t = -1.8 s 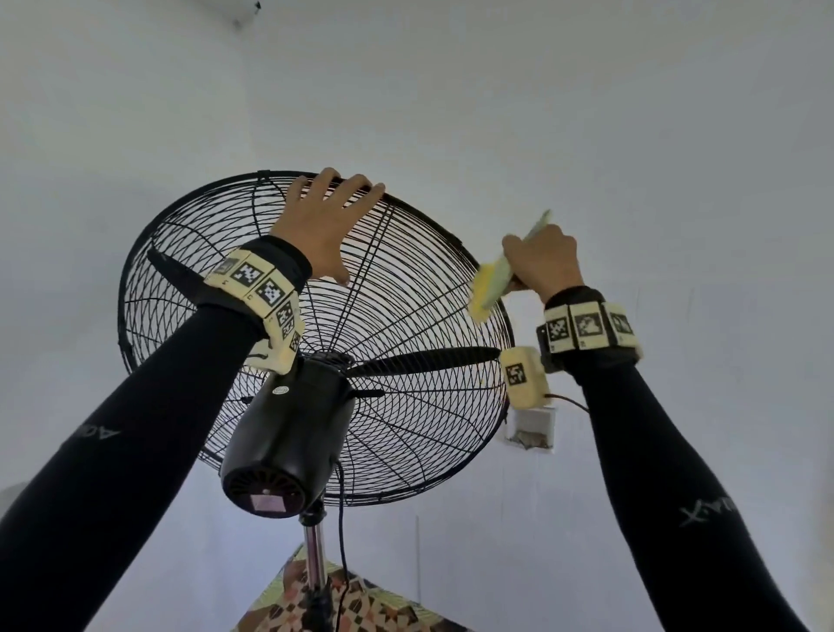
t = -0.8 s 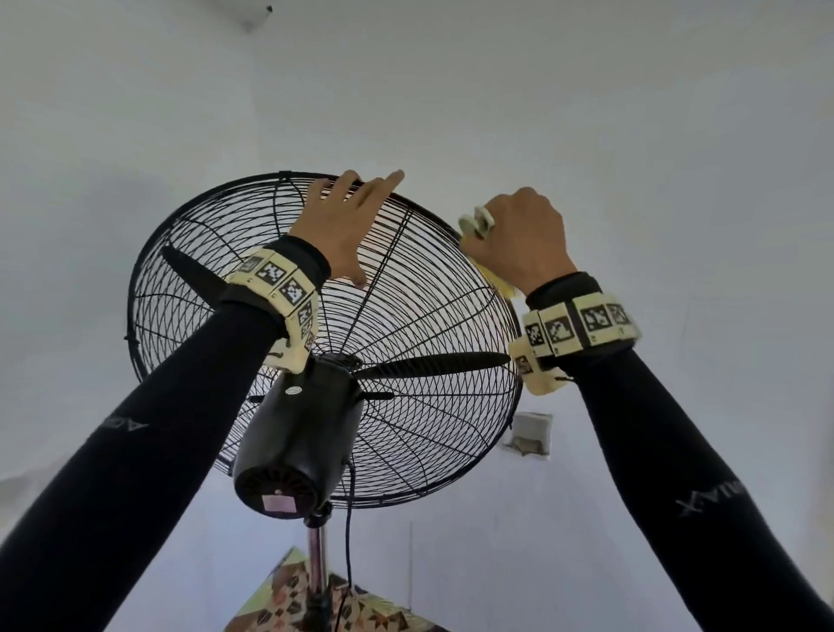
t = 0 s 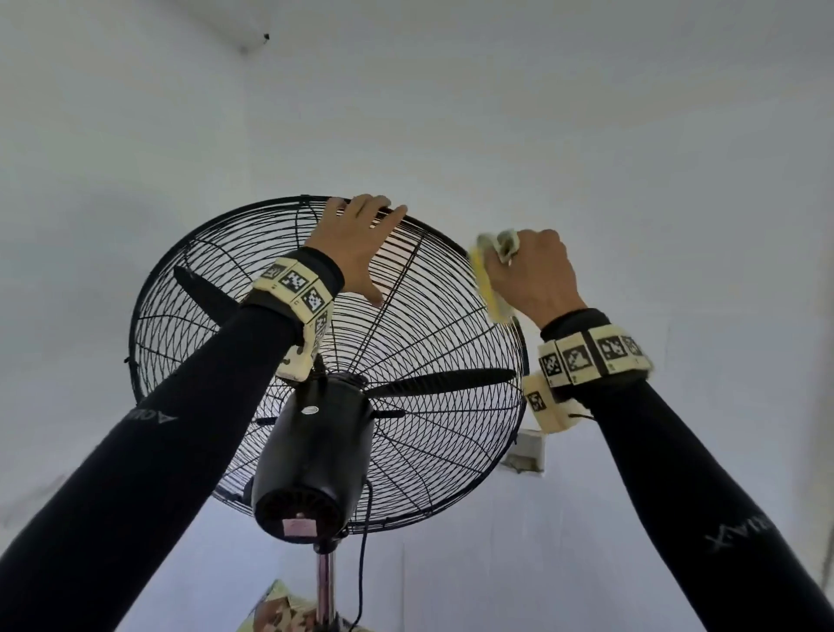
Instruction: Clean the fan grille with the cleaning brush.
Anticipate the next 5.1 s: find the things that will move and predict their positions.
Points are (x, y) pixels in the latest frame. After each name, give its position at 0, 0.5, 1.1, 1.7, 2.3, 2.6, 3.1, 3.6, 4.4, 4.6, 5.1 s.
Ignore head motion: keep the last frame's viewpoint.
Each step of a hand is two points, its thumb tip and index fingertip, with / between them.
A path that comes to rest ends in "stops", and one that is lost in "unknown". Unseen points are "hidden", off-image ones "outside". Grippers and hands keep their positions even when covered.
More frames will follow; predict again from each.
green cleaning brush with yellow bristles: (493, 274) (443, 251) (427, 252) (392, 293) (382, 319) (354, 355) (371, 328) (377, 325) (399, 308) (331, 347) (317, 359)
left hand: (382, 306)/(399, 205) (356, 300)/(361, 198) (357, 300)/(363, 198) (355, 300)/(358, 195) (350, 306)/(356, 201) (323, 311)/(322, 199) (323, 310)/(319, 200) (322, 310)/(318, 199) (322, 311)/(319, 200) (308, 311)/(311, 195) (303, 312)/(309, 198)
right hand: (486, 238)/(499, 249) (452, 209)/(455, 222) (448, 221)/(445, 221) (391, 301)/(389, 306) (371, 337)/(374, 341) (344, 392)/(361, 370) (360, 370)/(373, 359) (359, 369)/(375, 358) (371, 350)/(390, 342) (329, 392)/(338, 374) (329, 406)/(332, 388)

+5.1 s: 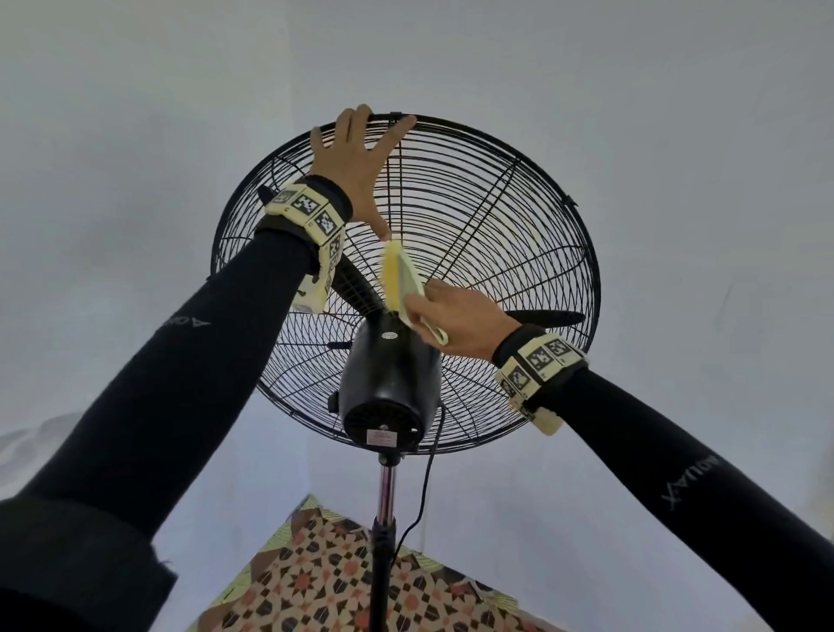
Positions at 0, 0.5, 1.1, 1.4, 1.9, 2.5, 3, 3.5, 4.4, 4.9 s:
green cleaning brush with yellow bristles: (405, 285) (435, 272) (412, 257) (412, 251) (405, 259) (454, 238) (424, 220) (445, 202) (474, 164) (440, 160)
black pedestal fan: (401, 302) (401, 302) (398, 302) (394, 302) (371, 305) (380, 304) (397, 305) stops
left hand: (389, 239)/(404, 116) (386, 234)/(405, 115) (384, 223)/(396, 112) (386, 224)/(399, 107) (384, 225)/(395, 105) (385, 226)/(389, 97) (385, 226)/(346, 118) stops
right hand: (416, 332)/(418, 315) (415, 323)/(431, 314) (404, 301)/(417, 289) (403, 291)/(416, 281) (401, 301)/(416, 288) (419, 270)/(438, 263) (419, 265)/(430, 250) (430, 242)/(442, 230) (437, 194)/(453, 182) (428, 146)/(439, 139)

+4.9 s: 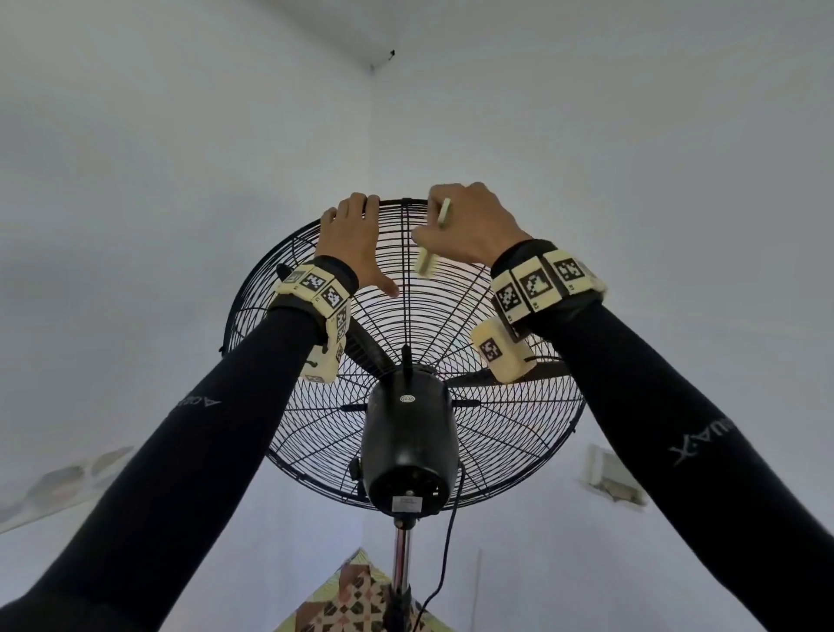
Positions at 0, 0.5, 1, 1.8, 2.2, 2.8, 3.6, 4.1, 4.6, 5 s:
green cleaning brush with yellow bristles: (433, 240) (430, 196) (425, 176) (538, 221) (425, 175) (425, 180) (418, 252) (410, 336) (420, 317) (427, 329)
left hand: (398, 293)/(369, 204) (399, 294)/(369, 202) (398, 294)/(367, 201) (398, 294)/(366, 199) (397, 293)/(365, 202) (397, 292)/(364, 198) (378, 298)/(360, 198) stops
right hand: (420, 229)/(432, 222) (444, 177)/(442, 167) (441, 165)/(444, 168) (547, 187)/(546, 205) (438, 152)/(439, 156) (438, 160)/(432, 155) (422, 249)/(423, 220) (412, 324)/(399, 299) (430, 335)/(422, 329) (432, 345)/(429, 349)

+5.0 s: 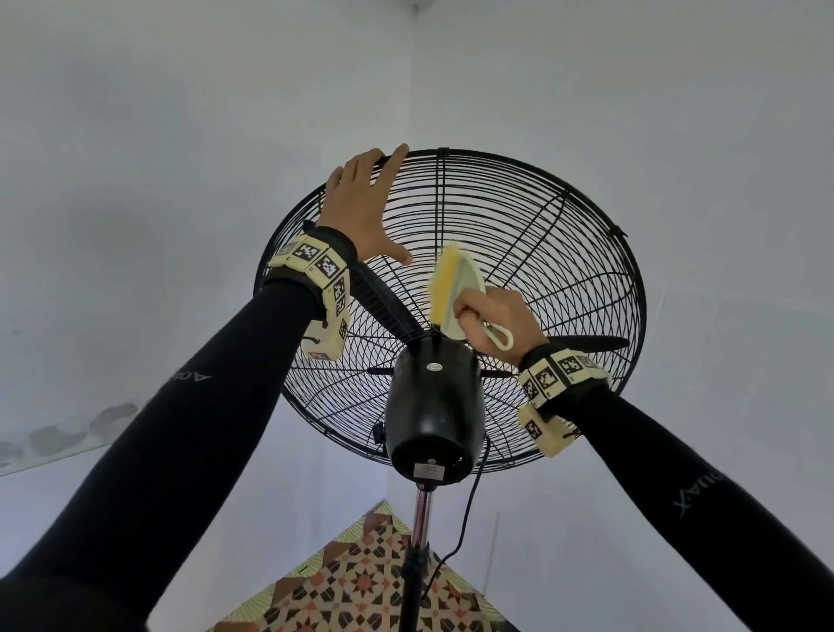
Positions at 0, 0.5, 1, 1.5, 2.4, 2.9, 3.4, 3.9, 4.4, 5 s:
green cleaning brush with yellow bristles: (459, 295) (429, 306) (444, 293) (423, 325) (571, 216) (628, 251) (634, 260) (653, 281) (595, 293) (417, 317)
black pedestal fan: (446, 327) (446, 328) (445, 327) (444, 325) (441, 330) (490, 340) (505, 370) (521, 384) (573, 445) (452, 423)
left hand: (411, 258)/(394, 148) (407, 259)/(392, 147) (409, 260)/(393, 148) (410, 257)/(393, 148) (412, 258)/(390, 159) (551, 262)/(490, 199) (630, 377)/(545, 259) (712, 376)/(567, 334) (607, 399)/(482, 289) (252, 305)/(263, 284)
right hand: (464, 311)/(460, 315) (442, 318)/(422, 279) (454, 292)/(441, 271) (439, 337)/(409, 301) (600, 199)/(607, 188) (666, 233)/(651, 264) (678, 221)/(669, 279) (695, 223)/(701, 282) (645, 249)/(620, 265) (449, 292)/(428, 311)

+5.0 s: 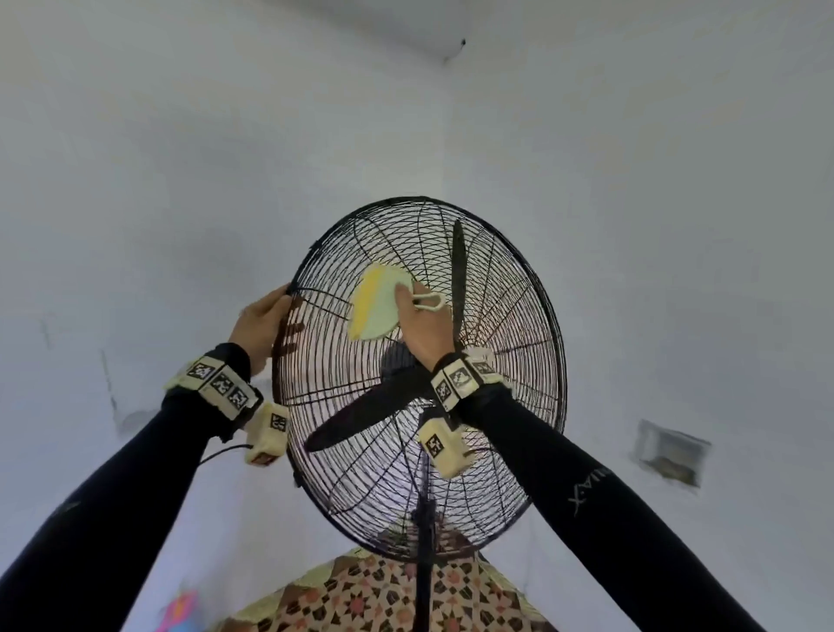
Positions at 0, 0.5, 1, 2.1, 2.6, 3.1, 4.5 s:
green cleaning brush with yellow bristles: (383, 301) (421, 282) (476, 240) (413, 170) (372, 185) (345, 197) (358, 213)
black pedestal fan: (420, 378) (421, 378) (428, 374) (411, 362) (406, 364) stops
left hand: (287, 296)/(296, 285) (365, 260)/(317, 260) (365, 285)/(320, 261) (367, 286)/(336, 224) (364, 290)/(330, 229) stops
right hand: (401, 284)/(393, 298) (438, 261)/(441, 263) (482, 209)/(486, 213) (418, 175)/(422, 172) (387, 198)/(376, 183) (367, 193)/(352, 179) (379, 208)/(369, 205)

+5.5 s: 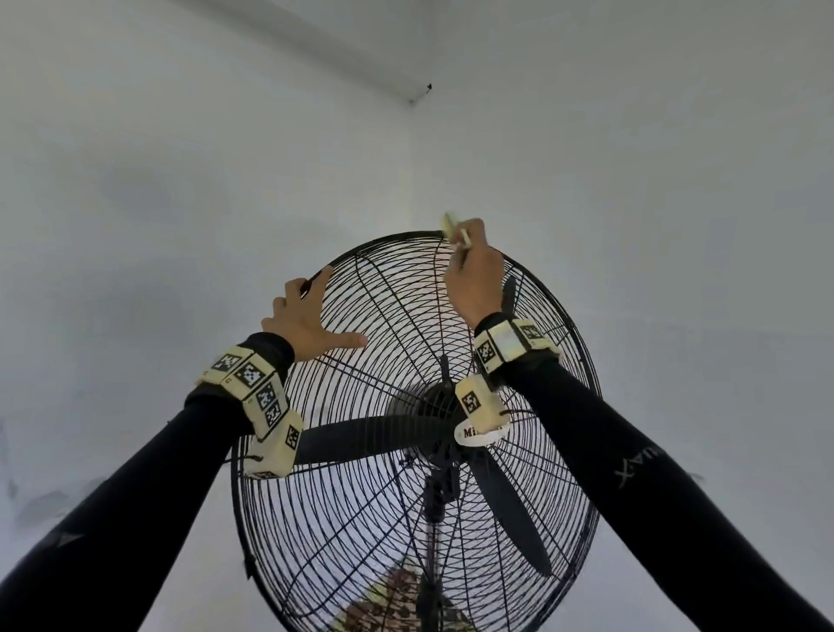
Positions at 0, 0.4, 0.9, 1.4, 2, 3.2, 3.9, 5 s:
green cleaning brush with yellow bristles: (455, 237) (432, 257) (465, 268) (438, 293) (429, 317) (471, 356) (466, 387) (487, 404)
black pedestal fan: (422, 430) (429, 431) (433, 435) (442, 440) (426, 438) (399, 437) stops
left hand: (369, 341)/(323, 270) (390, 372)/(327, 282) (385, 371)/(329, 283) (384, 371)/(326, 286) (390, 369)/(327, 285) (381, 376)/(321, 288) stops
right hand: (459, 254)/(453, 241) (444, 279)/(435, 270) (464, 287)/(457, 274) (430, 329)/(428, 317) (444, 324)/(443, 292) (486, 370)/(491, 344) (480, 392)/(488, 369) (496, 407)/(502, 394)

